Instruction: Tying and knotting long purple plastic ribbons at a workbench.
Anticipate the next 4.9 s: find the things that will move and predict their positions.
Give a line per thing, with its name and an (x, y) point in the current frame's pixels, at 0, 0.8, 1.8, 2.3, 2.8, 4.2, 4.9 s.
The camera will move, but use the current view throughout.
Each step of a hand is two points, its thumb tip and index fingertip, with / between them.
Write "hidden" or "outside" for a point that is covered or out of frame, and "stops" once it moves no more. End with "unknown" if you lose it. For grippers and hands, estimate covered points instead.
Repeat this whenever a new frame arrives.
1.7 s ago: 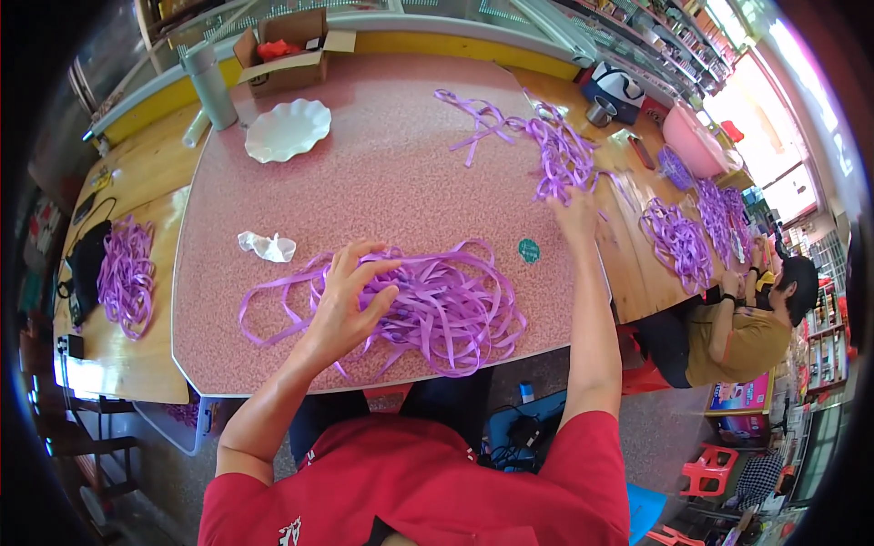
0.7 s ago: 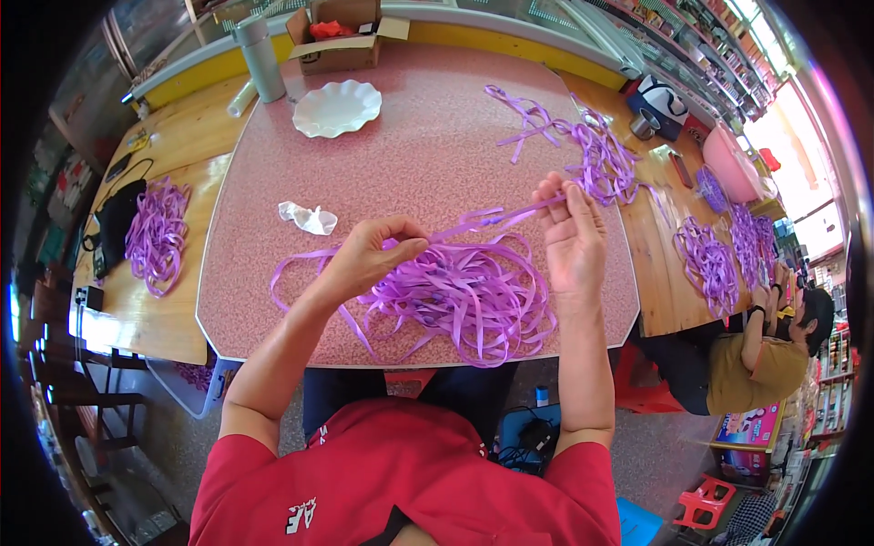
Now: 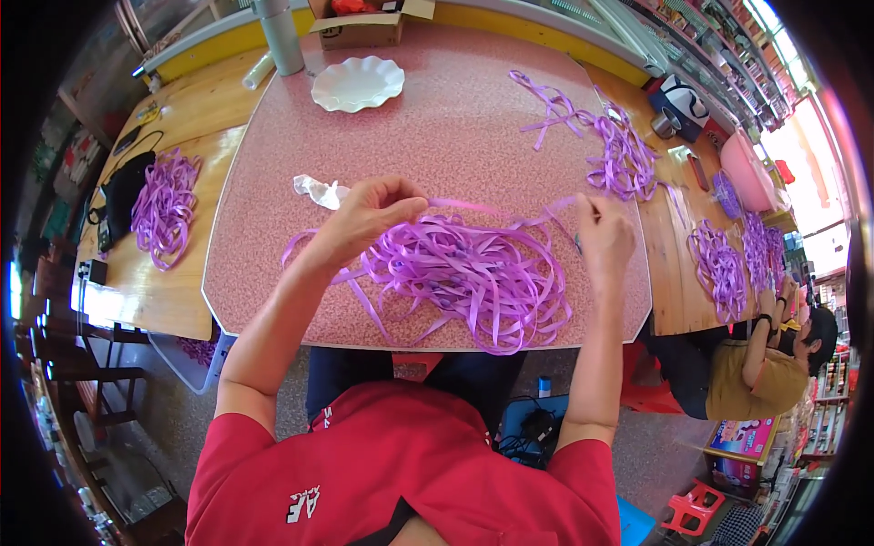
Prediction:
long purple plastic ribbon: (503, 214) (473, 181) (475, 177) (461, 205) (454, 209) (466, 214) (469, 222)
left hand: (425, 203)/(425, 208) (470, 174)/(458, 185) (449, 173)/(454, 160) (444, 209)/(449, 197) (434, 208)/(444, 209) (454, 235)/(453, 232) (453, 212)/(458, 211)
right hand: (577, 208)/(584, 202) (471, 181)/(473, 174) (481, 181)/(482, 179) (476, 212)/(476, 207) (478, 226)/(481, 224) (476, 214)/(467, 217) (480, 229)/(480, 219)

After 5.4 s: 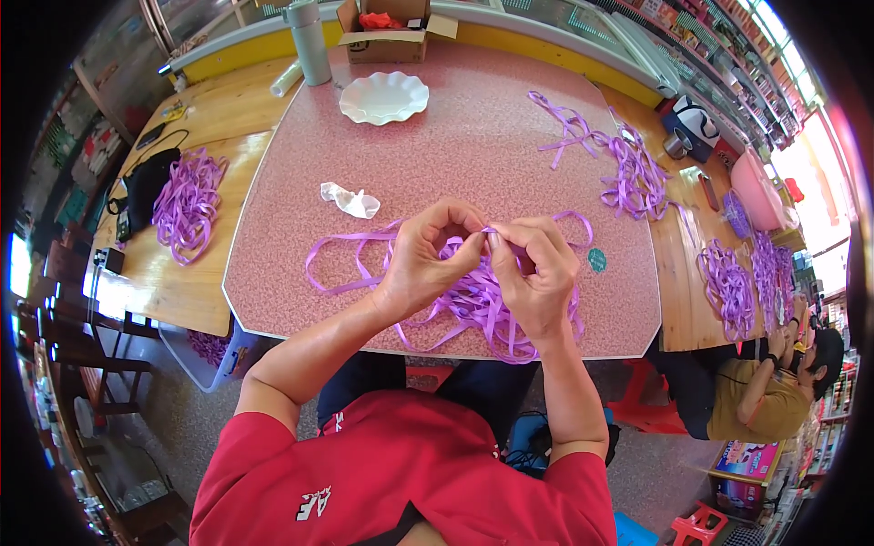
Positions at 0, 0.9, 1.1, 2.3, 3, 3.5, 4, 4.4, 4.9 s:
long purple plastic ribbon: (488, 232) (489, 232) (493, 230) (490, 244) (493, 240) (500, 250) (478, 268) (580, 210) (577, 226)
left hand: (483, 239)/(481, 228) (472, 236)/(478, 222) (478, 245)/(482, 227) (485, 253)/(477, 240) (487, 252)/(484, 246) (490, 266)/(487, 242) (466, 277)/(463, 266) (538, 276)/(553, 227) (460, 200)/(461, 199)
right hand: (498, 239)/(500, 229) (503, 232)/(494, 237) (508, 228)/(498, 233) (500, 251)/(496, 239) (502, 252)/(501, 241) (513, 252)/(514, 248) (495, 268)/(501, 265) (593, 217)/(587, 217) (719, 257)/(715, 251)

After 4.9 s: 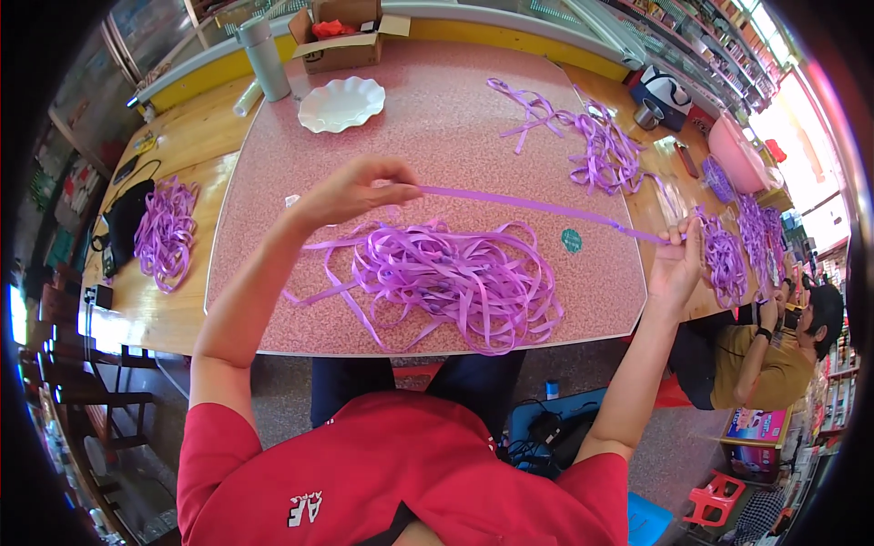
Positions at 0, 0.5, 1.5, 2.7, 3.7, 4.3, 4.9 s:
long purple plastic ribbon: (539, 207) (450, 235) (405, 239) (423, 238) (429, 232) (424, 246) (437, 233)
left hand: (415, 196)/(418, 196) (409, 235)/(412, 234) (399, 243)/(409, 258) (401, 248)/(405, 251) (421, 249)/(417, 240) (420, 250)/(426, 242) (425, 233)/(434, 232)
right hand: (698, 223)/(693, 217) (556, 209)/(569, 183) (415, 258)/(410, 227) (443, 246)/(442, 236) (438, 235)/(436, 237) (433, 249)/(433, 242) (445, 234)/(445, 232)

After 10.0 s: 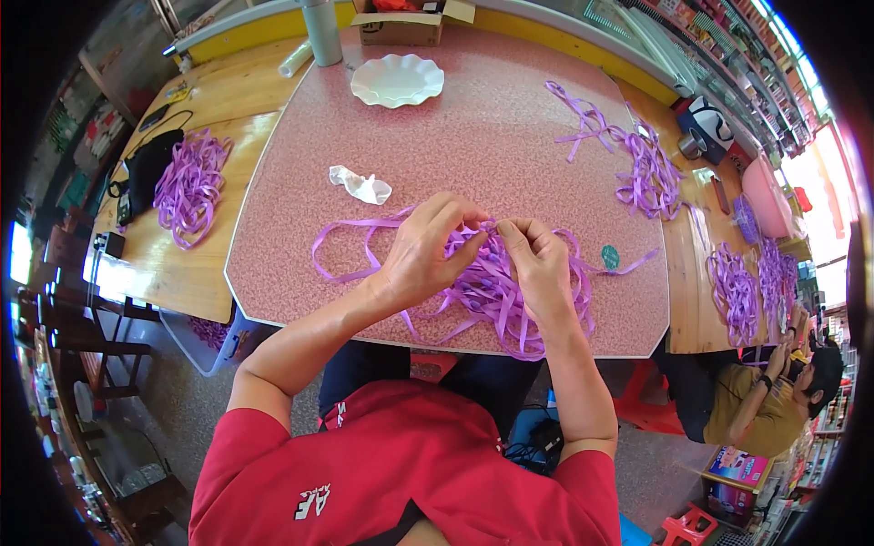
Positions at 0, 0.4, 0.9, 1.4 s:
right hand: (502, 224)/(497, 224) (501, 233)/(495, 229) (503, 242)/(500, 238) (498, 246)/(496, 240)

